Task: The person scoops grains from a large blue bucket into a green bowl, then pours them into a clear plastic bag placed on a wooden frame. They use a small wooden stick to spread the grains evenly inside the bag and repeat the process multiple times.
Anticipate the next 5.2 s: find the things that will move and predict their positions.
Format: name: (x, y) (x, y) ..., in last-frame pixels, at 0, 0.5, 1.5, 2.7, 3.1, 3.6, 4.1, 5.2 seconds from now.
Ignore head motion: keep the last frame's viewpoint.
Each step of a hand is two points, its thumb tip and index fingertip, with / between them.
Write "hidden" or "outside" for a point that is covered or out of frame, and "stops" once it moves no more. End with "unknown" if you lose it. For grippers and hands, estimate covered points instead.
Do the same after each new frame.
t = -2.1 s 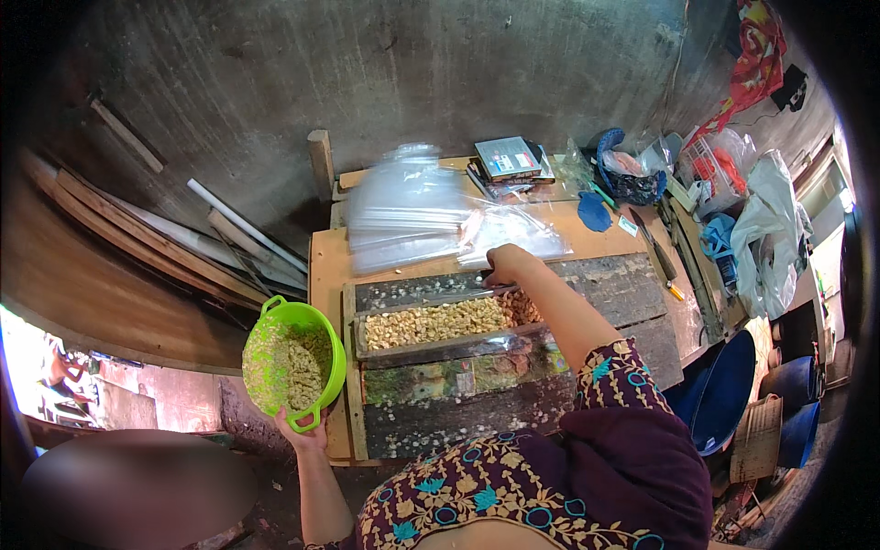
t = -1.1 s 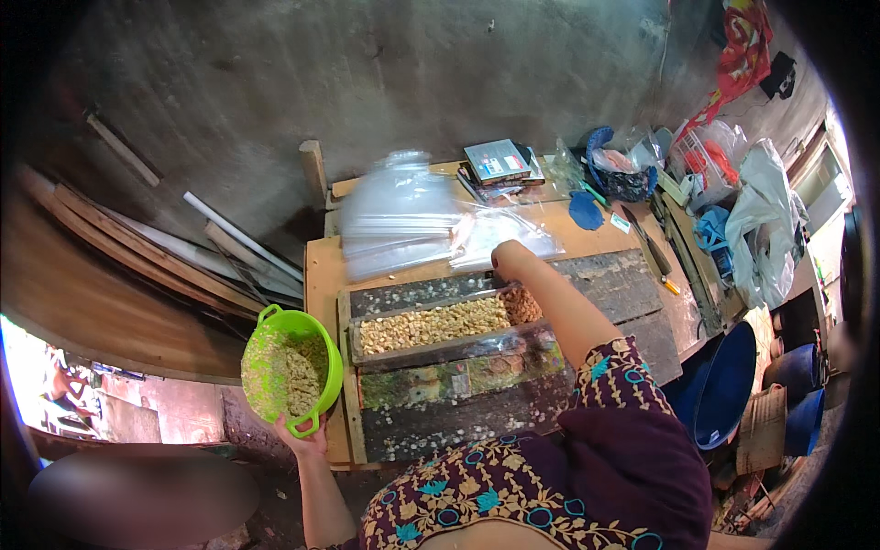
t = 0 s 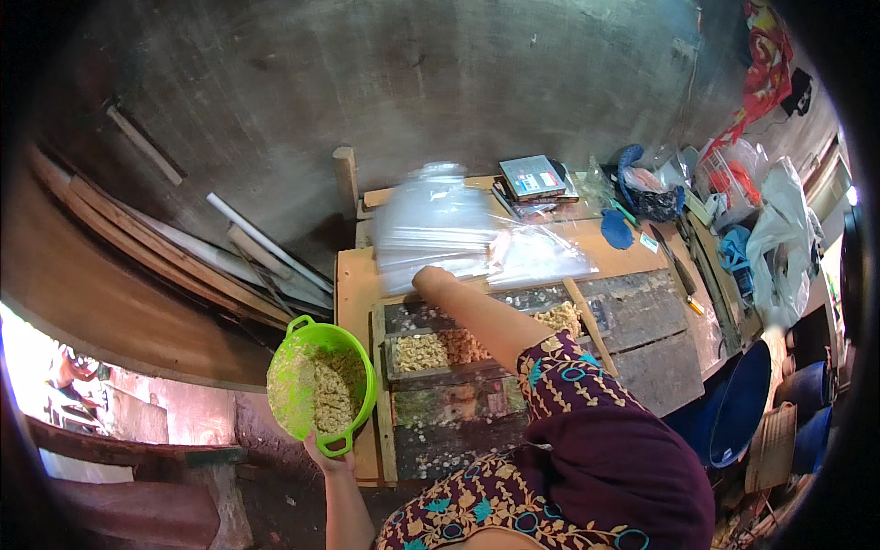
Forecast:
clear plastic bag of grains: (474, 344) (474, 344) (474, 344) (482, 335) (481, 335) (488, 336) (485, 333) (492, 333)
left hand: (309, 430)/(315, 410) (307, 433)/(313, 409) (295, 420)/(309, 408) stops
right hand: (424, 294)/(424, 290) (502, 260)/(502, 263) (532, 343)/(527, 341) (574, 314)/(560, 303) (569, 318)/(556, 313) (585, 328)/(575, 317) (582, 327)/(576, 322) (594, 319)/(588, 310)

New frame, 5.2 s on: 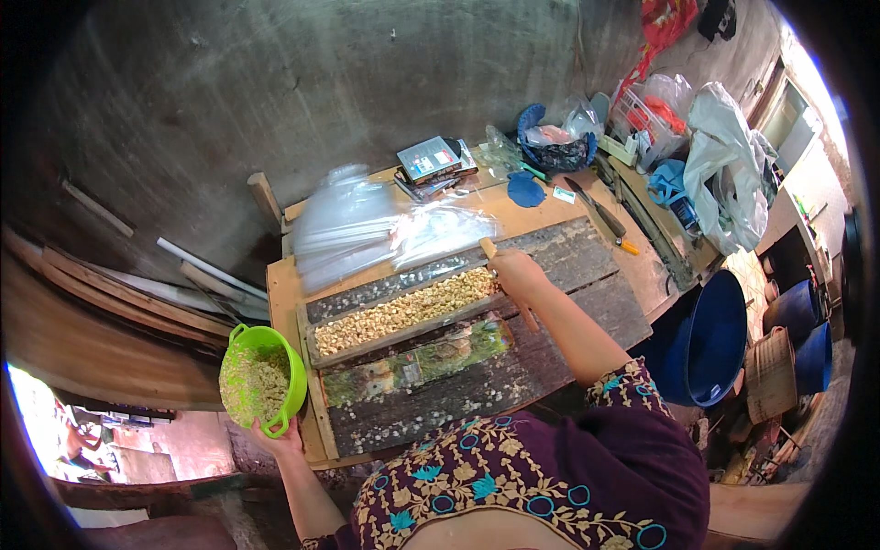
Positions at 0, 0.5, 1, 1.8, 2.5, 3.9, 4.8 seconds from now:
green plastic colander bowl: (263, 379) (246, 369) (306, 293) (368, 214) (376, 210) stops
flat wooden stick: (524, 312) (524, 312) (524, 312) (499, 274) (499, 308) (375, 348) (378, 346)
left hand: (250, 417)/(259, 404) (233, 415)/(242, 405) (266, 339)/(277, 319) (349, 230)/(348, 242) (344, 346)/(321, 325) (319, 343)/(320, 346) (344, 348)/(318, 329)
right hand: (504, 280)/(496, 272) (489, 271)/(485, 267) (457, 248)/(447, 230) (510, 313)/(508, 309) (503, 338)/(500, 334) (387, 383)/(395, 376) (382, 374)/(393, 370)

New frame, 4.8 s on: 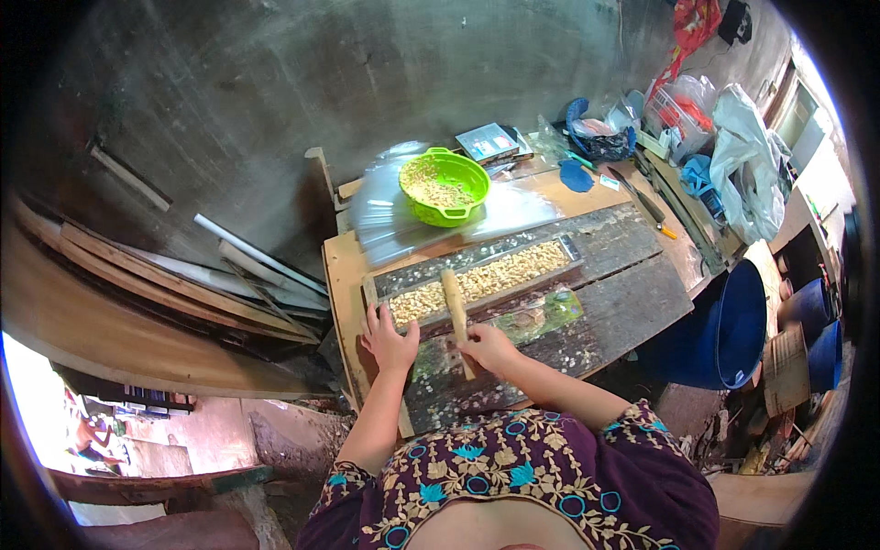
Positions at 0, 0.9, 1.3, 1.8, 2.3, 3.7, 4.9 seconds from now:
flat wooden stick: (457, 316) (617, 261) stops
left hand: (412, 323)/(383, 305) (424, 319)/(394, 301) (425, 321)/(383, 307) (433, 320)/(397, 301) (404, 336)/(395, 319) (392, 313)/(391, 313) (475, 295)/(473, 269)
right hand: (457, 347)/(465, 344) (572, 280)/(566, 254) (565, 274)/(553, 247) (553, 280)/(539, 252) (564, 277)/(557, 262) (556, 255)/(555, 251) (553, 283)/(554, 271)

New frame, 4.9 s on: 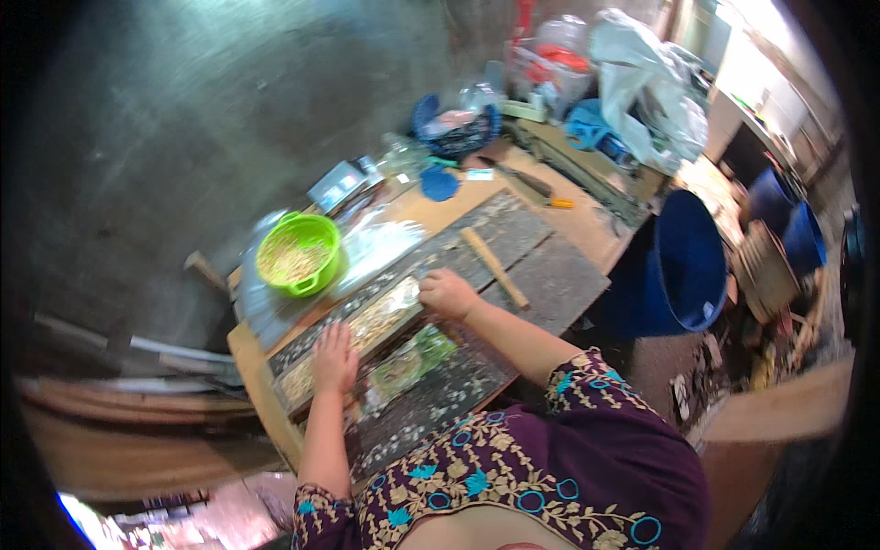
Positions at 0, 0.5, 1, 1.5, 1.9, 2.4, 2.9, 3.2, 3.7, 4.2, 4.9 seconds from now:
thin dark piercing tool: hidden (615, 224) (552, 253) (452, 296) (352, 336) (330, 351) (311, 358) (294, 377) (289, 383) (284, 393) (434, 276)
left hand: (355, 351)/(346, 326) (344, 359)/(336, 334) (344, 364)/(336, 340) (346, 358)/(344, 339) (337, 362)/(342, 347) (327, 374)/(331, 362) (307, 386)/(309, 378) (297, 392)/(299, 387) (300, 397)/(300, 390) (299, 406)/(296, 397) (409, 310)/(399, 285)
right hand: (432, 311)/(428, 300) (607, 233)/(617, 230) (617, 224)/(619, 225) (524, 221)/(519, 219) (380, 332)/(373, 330) (366, 346)/(358, 343) (345, 351)/(336, 347) (327, 367)/(322, 365) (321, 372)/(316, 372) (313, 381)/(308, 381) (456, 282)/(452, 273)

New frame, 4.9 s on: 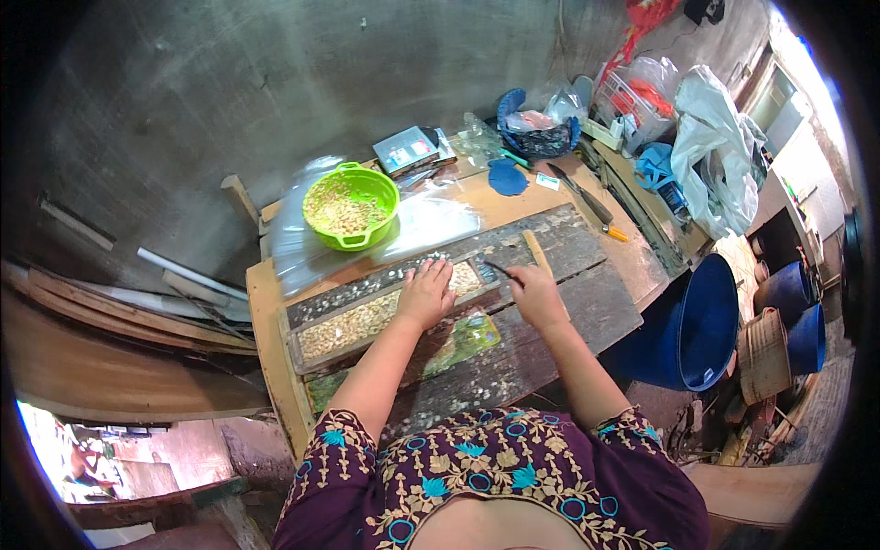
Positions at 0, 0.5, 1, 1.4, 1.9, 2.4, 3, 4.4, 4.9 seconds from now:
rectangular wooden mold frame: (392, 313) (392, 313) (392, 313) (392, 313) (392, 313) (392, 313) (392, 313) (384, 290) (397, 310)
clear plastic bag of grains: (388, 311) (388, 311) (388, 311) (388, 311) (388, 311) (388, 311) (388, 311) (380, 287) (376, 284)
thin dark piercing tool: (498, 269) (480, 283) (489, 273) (466, 286) (440, 296) (635, 246) (654, 271) hidden hidden
left hand: (453, 294)/(448, 267) (451, 293)/(455, 275) (458, 300)/(449, 268) (415, 325)/(397, 288) (415, 328)/(393, 290) (433, 328)/(422, 294) (280, 365)/(269, 357) (312, 343)/(286, 324) (310, 376)/(282, 353)
right hand: (512, 280)/(510, 271) (500, 292)/(491, 285) (506, 282)/(502, 274) (484, 295)/(480, 292) (464, 302)/(456, 299) (629, 263)/(635, 256) (649, 279)/(652, 278) (484, 279)/(484, 240) (516, 289)/(518, 248)

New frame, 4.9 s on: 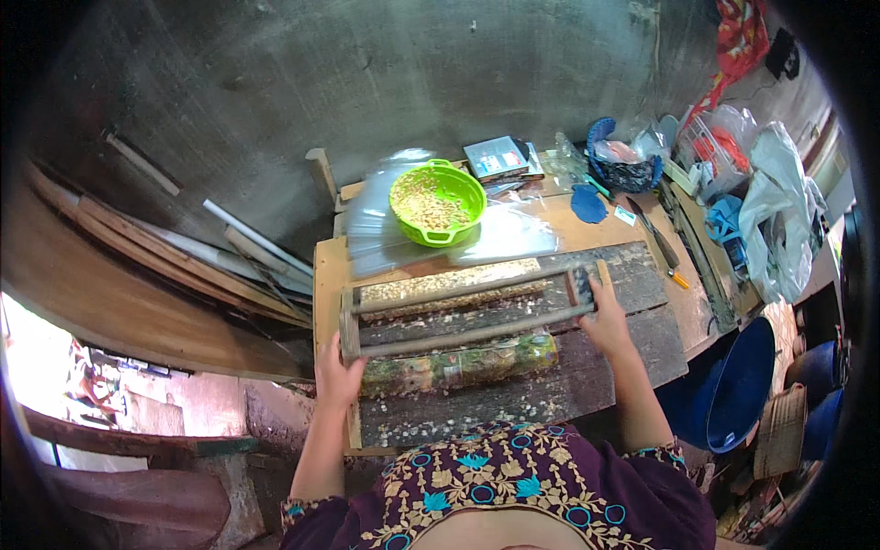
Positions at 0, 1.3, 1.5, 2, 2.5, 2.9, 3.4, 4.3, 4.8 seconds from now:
rectangular wooden mold frame: (467, 312) (463, 330) (463, 330) (464, 327) (460, 323) stops
left hand: (364, 358)/(341, 331) (369, 379)/(355, 355) (369, 379)/(354, 355) (368, 379)/(353, 356) (367, 366)/(350, 347) (367, 291)/(363, 299) (363, 294)/(365, 297) (350, 343)/(343, 334) (345, 352)/(340, 338)
right hand: (582, 314)/(592, 276) (570, 347)/(585, 317) (570, 346)/(585, 319) (571, 341)/(585, 315) (568, 340)/(587, 309) (566, 334)/(588, 303) (566, 332)/(586, 302) (564, 329)/(578, 301) (562, 324)/(572, 298)

